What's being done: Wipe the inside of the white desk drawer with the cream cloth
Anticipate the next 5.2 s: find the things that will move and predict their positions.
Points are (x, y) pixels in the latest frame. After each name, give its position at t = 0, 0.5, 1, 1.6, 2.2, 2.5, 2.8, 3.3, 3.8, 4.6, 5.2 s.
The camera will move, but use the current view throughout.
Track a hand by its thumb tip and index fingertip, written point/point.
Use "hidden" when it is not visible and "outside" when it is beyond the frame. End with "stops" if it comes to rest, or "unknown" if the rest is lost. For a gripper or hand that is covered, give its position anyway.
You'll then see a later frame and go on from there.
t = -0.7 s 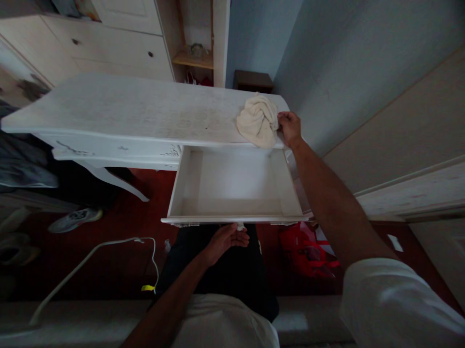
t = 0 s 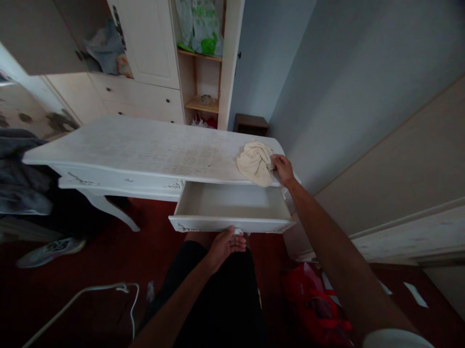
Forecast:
white desk drawer: (232, 207) (232, 196) (231, 191) (230, 188) (230, 188) (230, 188) (230, 188) (230, 188) (231, 191) (232, 213) (229, 223)
left hand: (233, 226)/(243, 236) (231, 202)/(239, 211) (232, 190)/(239, 195) (234, 189)/(236, 198) (205, 149)/(202, 156) (205, 150)/(203, 159) (205, 150)/(204, 158) (204, 151)/(203, 157) stops
right hand: (271, 157)/(271, 157) (257, 170)/(266, 151) (262, 167)/(265, 154) (263, 166)/(266, 154) (284, 156)/(282, 160) (289, 156)/(288, 160) (287, 182)/(285, 189) (238, 186)/(230, 193) (234, 188)/(230, 195) (238, 234)/(228, 244) (233, 258)/(221, 266)

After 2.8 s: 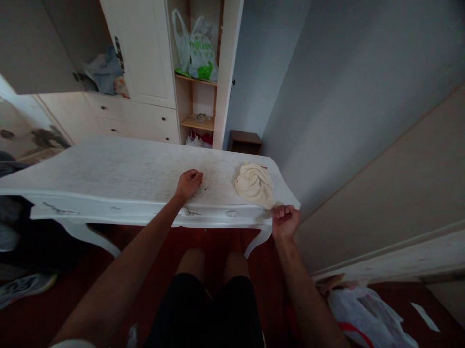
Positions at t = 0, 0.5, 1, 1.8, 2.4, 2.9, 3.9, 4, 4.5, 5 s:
cream cloth: (254, 184) (254, 184) (254, 184) (254, 184) (254, 184) (254, 184) (261, 181) (259, 185) (224, 241) (212, 242)
white desk drawer: (228, 213) (228, 213) (229, 216) (232, 243) (228, 254) (231, 255) (234, 253) (233, 253) (232, 256) (236, 254)
left hand: (202, 174)/(200, 182) (201, 175)/(200, 181) (199, 175)/(199, 181) (198, 174)/(199, 179) (198, 176)/(199, 181) (199, 177)/(200, 182) (267, 195)/(261, 172) (261, 195)/(260, 178) (220, 244)/(227, 227) (208, 259)/(231, 242)
right hand: (288, 207)/(287, 214) (237, 210)/(228, 219) (232, 213)/(229, 221) (240, 270)/(229, 283) (235, 301)/(220, 311) (241, 300)/(227, 311) (237, 300)/(219, 307) (237, 302)/(219, 309) (240, 302)/(225, 311) (241, 302)/(225, 312)

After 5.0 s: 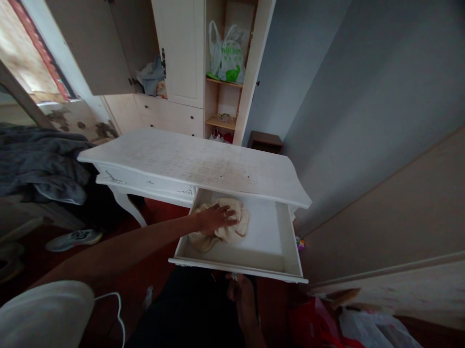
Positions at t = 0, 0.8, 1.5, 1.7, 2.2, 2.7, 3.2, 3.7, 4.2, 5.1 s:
cream cloth: (222, 221) (217, 217) (217, 218) (218, 218) (256, 214) (259, 217) (255, 235) (252, 246) (212, 241) (220, 205)
left hand: (216, 235)/(238, 224) (231, 203)/(216, 193) (231, 203)/(223, 193) (233, 205)/(224, 192) (271, 219)/(268, 206) (270, 222)/(276, 213) (266, 248)/(276, 244) (266, 265)/(277, 266) (220, 253)/(237, 259) (221, 202)/(229, 197)

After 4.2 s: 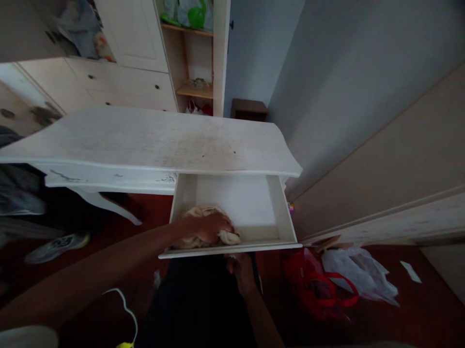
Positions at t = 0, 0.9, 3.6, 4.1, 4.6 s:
cream cloth: (205, 227) (208, 188) (227, 191) (257, 197) (261, 197)
left hand: (215, 237)/(233, 238) (208, 185)/(216, 178) (222, 176)/(216, 171) (257, 186)/(251, 174) (264, 193)/(270, 179)

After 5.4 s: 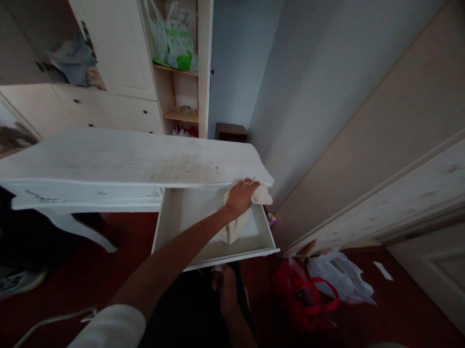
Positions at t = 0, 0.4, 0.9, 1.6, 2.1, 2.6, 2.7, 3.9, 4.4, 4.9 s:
cream cloth: (240, 209) (248, 220) (250, 248) (172, 232) (174, 205) (201, 81) (200, 77) (196, 158) (194, 162) (194, 162)
left hand: (249, 196)/(258, 185) (264, 213)/(272, 209) (258, 262)/(266, 265) (151, 234)/(176, 227) (163, 187)/(175, 180) (212, 56)/(216, 50) (212, 48)/(217, 45) (198, 166)/(198, 148) (183, 175)/(182, 156) (180, 170)/(179, 161)
right hand: (225, 262)/(213, 273) (223, 262)/(211, 273) (223, 258)/(213, 274) (223, 263)/(211, 273) (223, 264)/(212, 273) (219, 262)/(217, 260) (218, 261)/(219, 257) (214, 265)/(214, 259) (222, 264)/(211, 274) (234, 262)/(218, 271)

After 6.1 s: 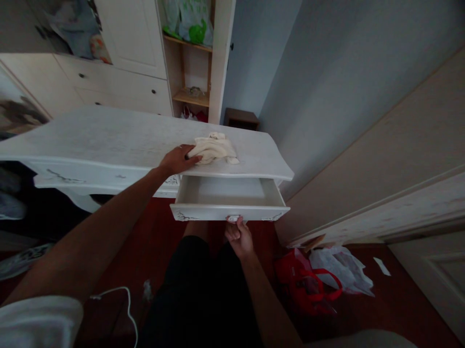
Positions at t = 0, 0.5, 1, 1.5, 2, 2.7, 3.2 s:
cream cloth: (214, 149) (214, 149) (214, 149) (214, 149) (216, 148) (217, 196) (201, 187)
white desk drawer: (230, 199) (229, 188) (229, 183) stops
left hand: (201, 157)/(197, 149) (201, 157)/(196, 148) (200, 157)/(196, 148) (199, 152)/(198, 148) (223, 154)/(205, 132) (207, 200)/(205, 187) (202, 191)/(194, 181)
right hand: (239, 216)/(229, 220) (235, 188)/(231, 196) (235, 180)/(229, 185) (235, 188)/(232, 192) (247, 226)/(245, 234) (267, 150)/(266, 158) (268, 149)/(268, 158)

